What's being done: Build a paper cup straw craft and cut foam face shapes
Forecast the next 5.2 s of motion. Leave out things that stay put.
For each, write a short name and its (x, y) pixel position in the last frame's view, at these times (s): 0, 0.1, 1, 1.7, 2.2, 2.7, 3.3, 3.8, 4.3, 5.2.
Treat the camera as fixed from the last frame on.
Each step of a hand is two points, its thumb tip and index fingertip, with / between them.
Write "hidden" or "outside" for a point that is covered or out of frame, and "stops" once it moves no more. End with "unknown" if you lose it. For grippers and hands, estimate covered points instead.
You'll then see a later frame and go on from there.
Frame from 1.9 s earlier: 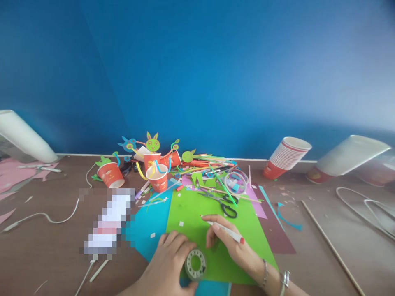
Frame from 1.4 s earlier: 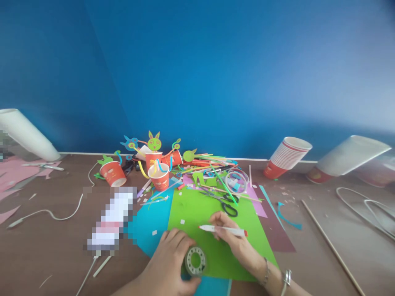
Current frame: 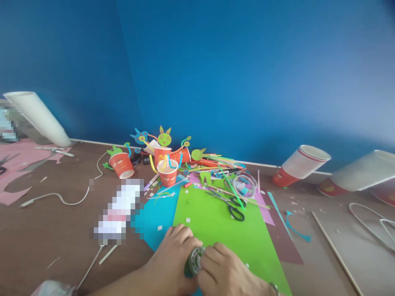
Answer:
small clear tape roll: (194, 261) (195, 261) (194, 260) (196, 260) (198, 260) (211, 265) (213, 265) (213, 265) (211, 264) (205, 260)
white marker with red end: hidden hidden (205, 246) (214, 287) (237, 231) (239, 235) (239, 236) (239, 236) (242, 293) outside
left hand: (198, 280)/(201, 254) (197, 281)/(201, 254) (199, 289)/(197, 254) (201, 284)/(201, 252) (198, 287)/(202, 249) (212, 291)/(214, 255) (211, 287)/(217, 253) (210, 285)/(217, 252) (211, 282)/(216, 255) (204, 285)/(214, 255)
right hand: (198, 272)/(207, 284) (196, 270)/(205, 282) (205, 254)/(206, 258) (206, 270)/(208, 279) (234, 225)/(234, 236) (236, 228)/(237, 238) (236, 230)/(235, 238) (235, 231)/(235, 238) (233, 279)/(230, 284) (209, 272)/(212, 280)

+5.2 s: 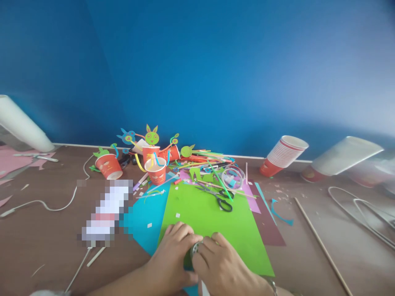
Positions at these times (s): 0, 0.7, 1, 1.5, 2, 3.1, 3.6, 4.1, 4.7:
small clear tape roll: (194, 252) (198, 256) (199, 255) (200, 255) (193, 233) (196, 229) (208, 246) (193, 213) (193, 212)
white marker with red end: (204, 289) (212, 241) (218, 264) (225, 263) (236, 223) (234, 212) (234, 214) (229, 221) (227, 248)
left hand: (194, 274)/(202, 246) (201, 280)/(203, 246) (201, 273)/(203, 246) (200, 274)/(203, 243) (192, 244)/(193, 224) (193, 235)/(189, 210) (200, 259)/(207, 224) (187, 219)/(190, 200) (191, 220)/(196, 213)
right hand: (196, 262)/(199, 268) (208, 247)/(209, 251) (212, 260)/(210, 265) (217, 252)/(216, 260) (234, 218)/(235, 226) (232, 206)/(232, 211) (234, 206)/(232, 209) (224, 210)/(219, 218) (213, 243)/(221, 247)

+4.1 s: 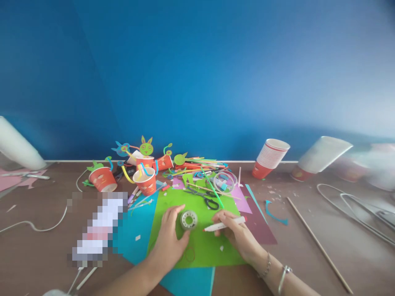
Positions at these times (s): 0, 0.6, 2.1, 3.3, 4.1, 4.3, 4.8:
white marker with red end: (224, 224) (225, 254) (223, 254) (222, 248) (223, 246) (224, 247) (226, 249)
left hand: (184, 228)/(185, 207) (187, 228)/(193, 220) stops
right hand: (219, 213)/(214, 222) (211, 250)/(219, 253) (209, 253)/(219, 256) (208, 244)/(216, 249) (209, 241)/(218, 247) (211, 242)/(219, 248) (213, 244)/(221, 249)

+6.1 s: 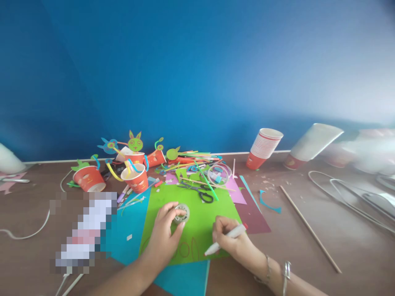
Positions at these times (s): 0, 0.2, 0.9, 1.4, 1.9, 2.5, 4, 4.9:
right hand: (211, 237)/(221, 241) (215, 238)/(224, 241) (215, 242)/(223, 245) (213, 239)/(221, 243) (212, 233)/(221, 238) (212, 227)/(221, 233) (221, 238)/(227, 238) (218, 240)/(225, 243)

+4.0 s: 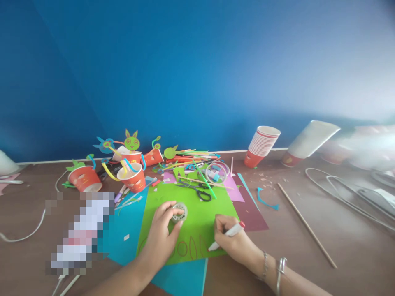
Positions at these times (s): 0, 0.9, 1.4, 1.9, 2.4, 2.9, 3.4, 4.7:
white marker with red end: (226, 236) (225, 240) (223, 239) (223, 234) (225, 238) (225, 239) (217, 245) (216, 240)
right hand: (219, 236)/(225, 237) (216, 238)/(223, 241) (214, 237)/(221, 240) (213, 231)/(221, 235) (217, 236)/(223, 238) (215, 236)/(223, 239) (204, 243)/(212, 246) (204, 237)/(212, 241)

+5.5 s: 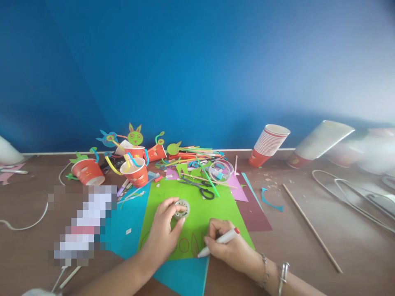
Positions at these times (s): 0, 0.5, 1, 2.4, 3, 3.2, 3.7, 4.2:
white marker with red end: (220, 243) (220, 240) (219, 238) (219, 244) (227, 233) stops
right hand: (207, 239)/(216, 243) (207, 236)/(216, 240) (206, 233)/(215, 239) (206, 238)/(218, 242) (214, 229)/(224, 234) (215, 228)/(225, 234) (214, 228)/(224, 235) (215, 231)/(225, 236)

